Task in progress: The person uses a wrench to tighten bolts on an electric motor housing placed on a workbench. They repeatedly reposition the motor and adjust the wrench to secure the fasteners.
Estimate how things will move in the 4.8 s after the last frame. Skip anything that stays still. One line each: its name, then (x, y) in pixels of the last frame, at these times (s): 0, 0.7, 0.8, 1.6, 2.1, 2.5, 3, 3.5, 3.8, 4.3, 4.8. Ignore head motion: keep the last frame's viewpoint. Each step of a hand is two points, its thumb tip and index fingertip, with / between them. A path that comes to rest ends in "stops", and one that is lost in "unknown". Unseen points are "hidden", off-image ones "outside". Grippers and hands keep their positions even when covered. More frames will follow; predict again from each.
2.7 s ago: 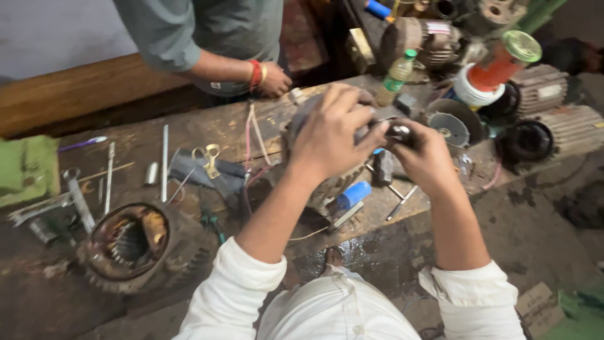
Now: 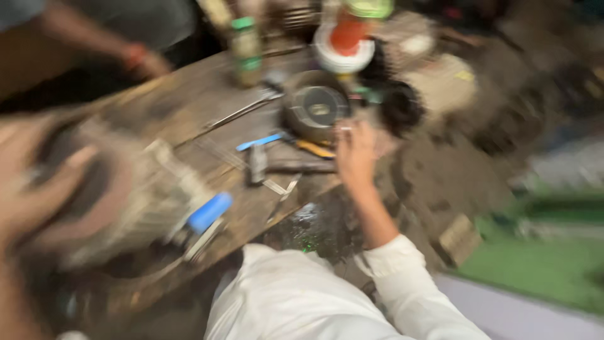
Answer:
silver open-ended wrench: hidden (182, 233) (167, 248) (117, 283) (73, 283) (73, 273) (97, 264) (118, 252) (119, 259) (143, 230) (75, 233)
electric motor with rusty flange and blue capacitor: (118, 198) (102, 196) (91, 202) outside (3, 256) (22, 253) outside (6, 254) outside (6, 251) (22, 254)
left hand: (105, 165)/(82, 125) (66, 136)/(4, 124) (73, 145)/(16, 124) (2, 199)/outside (20, 210)/(9, 194) (25, 214)/(9, 206) (16, 243)/outside (28, 228)/outside (5, 245)/outside (18, 227)/outside (51, 244)/(41, 229)
right hand: (339, 128)/(342, 121) (199, 240)/(188, 222) (173, 253)/(170, 246) (115, 284)/(111, 277) (74, 309)/(81, 282) (86, 300)/(85, 279) (112, 285)/(115, 277) (132, 269)/(133, 257) (132, 276)/(136, 271) (150, 231)/(159, 214) (77, 233)/(94, 225)

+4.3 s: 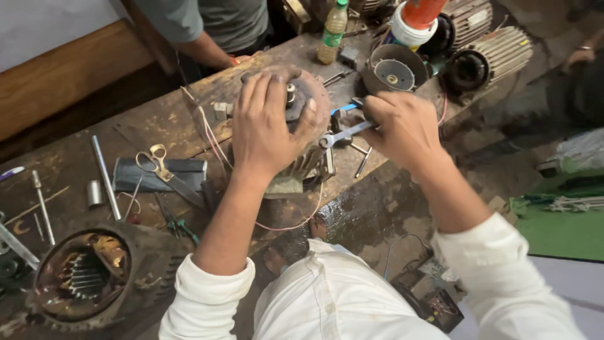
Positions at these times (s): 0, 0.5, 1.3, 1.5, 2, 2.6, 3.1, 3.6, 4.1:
silver open-ended wrench: (351, 131) (344, 111) (327, 175) (317, 178) (357, 158) (320, 171) (354, 141) (358, 157) (328, 171)
left hand: (312, 103)/(288, 73) (316, 126)/(311, 113) (316, 146)/(313, 128) (315, 145)/(315, 129) (310, 149)/(312, 131) (306, 150)/(315, 136) (310, 148)/(320, 125) (322, 144)/(324, 127) (320, 151)/(317, 134)
right hand: (355, 133)/(372, 114) (353, 108)/(355, 106) (318, 189)/(329, 181) (310, 191)/(314, 180) (353, 148)/(356, 151) (317, 187)/(321, 174) (363, 139)/(353, 138) (362, 160)/(371, 151) (318, 185)/(333, 173)

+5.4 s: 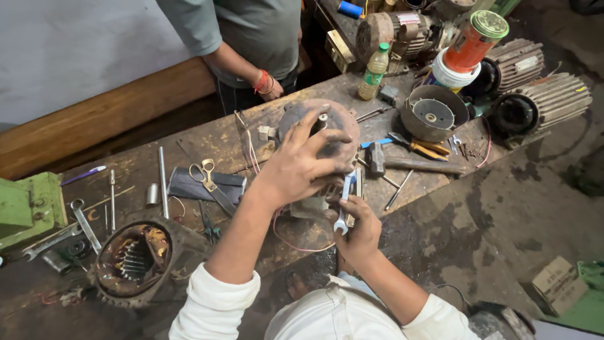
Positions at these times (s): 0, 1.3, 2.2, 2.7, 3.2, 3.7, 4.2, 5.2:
silver open-ended wrench: (344, 200) (395, 183) (384, 196) (361, 203) (383, 178) (367, 204) (335, 201) (383, 197)
electric motor with rusty flange and blue capacitor: (319, 156) (323, 156) (321, 158) (322, 157) (320, 156) (320, 156) (321, 157) (331, 150)
left hand: (335, 184)/(343, 168) (348, 181)/(344, 155) (347, 182)/(346, 158) (342, 183)/(346, 169) (344, 181)/(344, 167) (344, 179)/(346, 158) (339, 182)/(348, 167) (355, 176)/(352, 150)
right hand: (332, 213)/(345, 204) (395, 190)/(402, 184) (379, 194)/(383, 185) (355, 207)/(363, 200) (382, 173)/(374, 169) (358, 200)/(364, 195) (335, 205)/(334, 191) (374, 195)/(387, 182)

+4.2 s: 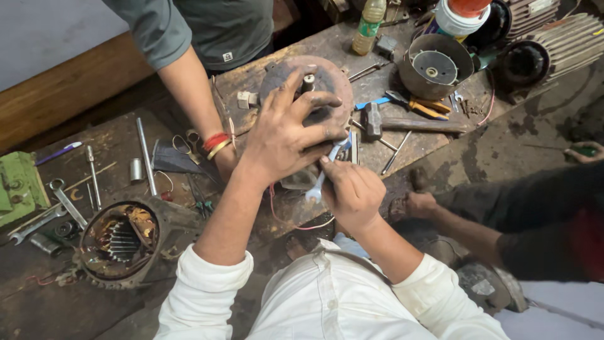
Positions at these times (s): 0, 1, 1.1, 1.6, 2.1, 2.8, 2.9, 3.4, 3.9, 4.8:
silver open-ended wrench: (326, 170) (377, 164) (371, 167) (382, 147) (364, 173) (377, 124) (373, 115) (344, 172) (342, 168) (335, 169)
electric motor with rusty flange and blue capacitor: (309, 123) (320, 114) (320, 112) (318, 116) (313, 121) stops
left hand: (330, 150)/(338, 133) (346, 142)/(343, 113) (343, 143)/(342, 119) (340, 145)/(343, 119) (337, 145)/(337, 118) (335, 145)/(339, 118) (339, 143)/(339, 116) (331, 147)/(338, 129) stops
right hand: (326, 174)/(324, 160) (368, 161)/(381, 147) (357, 163)/(370, 150) (377, 146)/(373, 141) (361, 169)/(367, 157) (373, 118)/(363, 123) (377, 110)/(368, 116) (335, 167)/(344, 157) (336, 164)/(342, 152) (335, 176)/(336, 158)

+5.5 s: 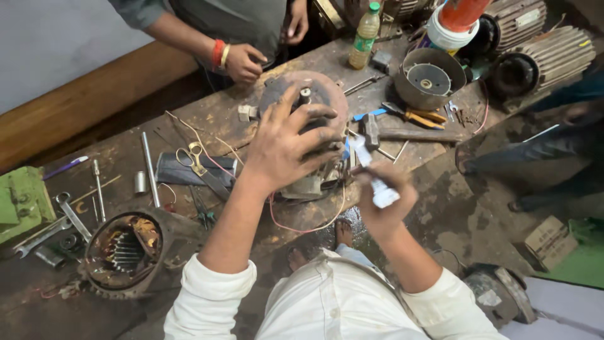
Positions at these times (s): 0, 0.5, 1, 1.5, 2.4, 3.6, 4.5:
silver open-ended wrench: (372, 172) (330, 178) (396, 128) (386, 165) (400, 163) (413, 155) (426, 154)
electric motor with rusty flange and blue capacitor: (306, 133) (307, 133) (308, 132) (321, 128) (327, 124) (342, 106) (345, 104)
left hand: (335, 158)/(332, 136) (331, 158)/(337, 144) (335, 153)/(337, 134) (345, 149)/(353, 133) (324, 156)/(338, 135) (356, 147)/(354, 126) (364, 141)/(366, 127)
right hand: (365, 174)/(377, 166) (321, 195)/(329, 174) (411, 102)/(399, 114) (401, 155)/(390, 163) (404, 153)/(397, 164) (417, 143)/(411, 155) (426, 140)/(418, 152)

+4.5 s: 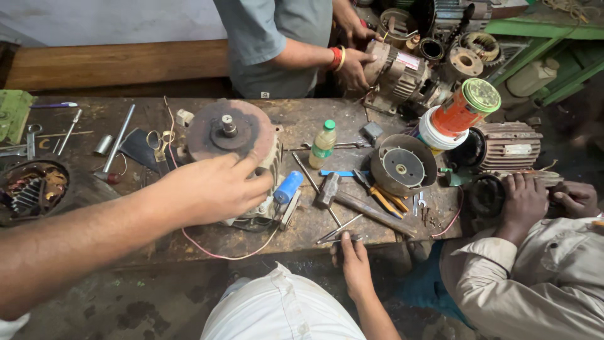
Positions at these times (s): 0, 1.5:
left hand: (243, 198)/(251, 186) (252, 189)/(257, 175)
right hand: (344, 226)/(335, 235) (344, 239)/(335, 245)

